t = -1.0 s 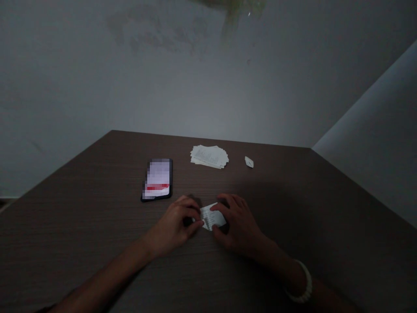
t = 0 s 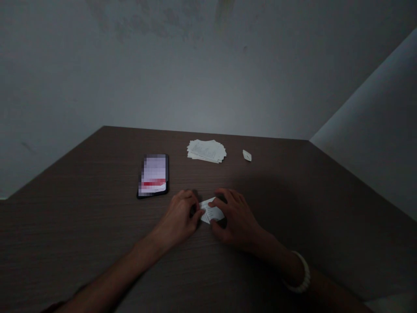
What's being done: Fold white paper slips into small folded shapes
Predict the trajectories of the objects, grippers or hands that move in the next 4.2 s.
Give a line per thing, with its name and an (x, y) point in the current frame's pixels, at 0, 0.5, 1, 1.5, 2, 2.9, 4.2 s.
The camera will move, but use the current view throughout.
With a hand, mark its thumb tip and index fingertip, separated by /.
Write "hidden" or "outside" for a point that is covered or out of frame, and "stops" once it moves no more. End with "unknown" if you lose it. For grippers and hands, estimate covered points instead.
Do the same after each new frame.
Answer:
right hand: (215, 222)/(210, 206) (215, 222)/(210, 207) (212, 222)/(211, 207) (212, 221)/(211, 207) (213, 222)/(212, 207) (209, 220)/(205, 212) (220, 234)/(210, 230)

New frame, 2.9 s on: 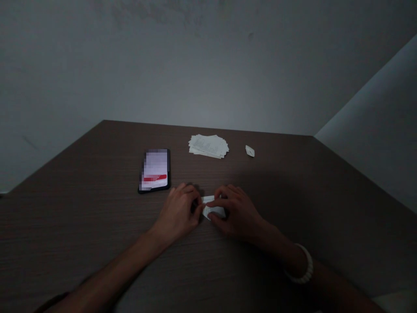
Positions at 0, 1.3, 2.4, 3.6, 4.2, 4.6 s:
left hand: (202, 205)/(201, 208) (203, 205)/(202, 208) (203, 204)/(200, 208) (204, 209)/(199, 199) (196, 203)/(193, 197) (192, 201)/(191, 200)
right hand: (211, 216)/(206, 208) (222, 229)/(212, 226) stops

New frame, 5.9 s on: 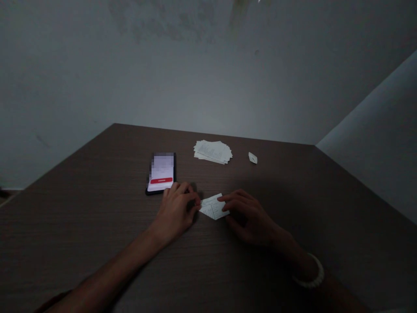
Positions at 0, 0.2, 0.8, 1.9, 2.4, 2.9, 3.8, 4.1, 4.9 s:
left hand: (195, 205)/(200, 206) (196, 208)/(206, 211) (206, 214)/(209, 216) (210, 205)/(209, 203) (209, 210)/(216, 209) (206, 222)/(212, 225) (202, 226)/(212, 229) (203, 225)/(213, 229) (203, 223)/(210, 225)
right hand: (231, 218)/(222, 213) (228, 216)/(219, 206) (223, 208)/(220, 205) (220, 209)/(221, 210) (228, 210)/(224, 211) (222, 220)/(217, 221) (221, 219)/(215, 206) (217, 216)/(219, 209) (220, 217)/(214, 204)

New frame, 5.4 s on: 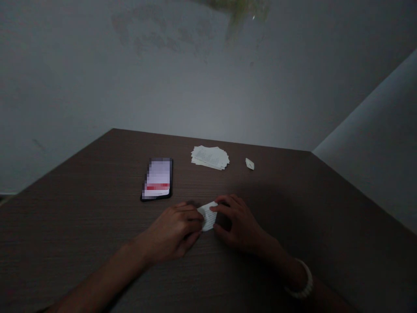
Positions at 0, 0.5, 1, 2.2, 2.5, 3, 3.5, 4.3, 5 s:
left hand: (198, 233)/(206, 234) (199, 231)/(206, 235) (200, 232)/(206, 235) (204, 217)/(207, 219) (205, 215)/(206, 218) (205, 213)/(207, 216) (204, 212)/(208, 213) (202, 212)/(209, 216) (204, 211)/(209, 216)

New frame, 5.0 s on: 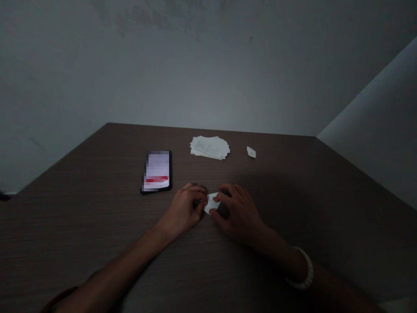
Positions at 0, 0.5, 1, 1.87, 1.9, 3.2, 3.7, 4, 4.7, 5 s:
left hand: (204, 202)/(210, 207) (205, 202)/(210, 207) (205, 202)/(210, 208) (204, 202)/(211, 206) (205, 202)/(211, 207) (209, 212)/(208, 202) (198, 204)/(201, 201) (194, 200)/(201, 201) stops
right hand: (214, 211)/(215, 202) (216, 208)/(217, 206) (214, 209)/(209, 207) (213, 216)/(210, 206) (213, 216)/(210, 206) (214, 215)/(210, 205) (214, 217)/(211, 206) (215, 217)/(211, 206) (216, 220)/(198, 210) (216, 220)/(204, 217)

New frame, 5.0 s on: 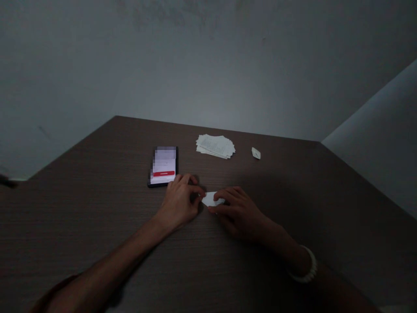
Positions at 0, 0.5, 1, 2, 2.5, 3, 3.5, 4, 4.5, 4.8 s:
left hand: (198, 196)/(205, 197) (198, 197)/(205, 198) (207, 203)/(210, 197) (207, 203)/(213, 195) (207, 203)/(212, 197) (207, 202)/(211, 197) (206, 202)/(211, 199) (207, 201)/(210, 204) (206, 202)/(210, 207) (205, 204)/(209, 209)
right hand: (221, 216)/(209, 212) (227, 211)/(220, 209) (217, 209)/(216, 195) (217, 210)/(217, 195) (217, 210)/(219, 197) (217, 209)/(217, 195) (217, 209)/(216, 194) (218, 205)/(216, 199) (221, 203)/(216, 205) (224, 204)/(216, 206)

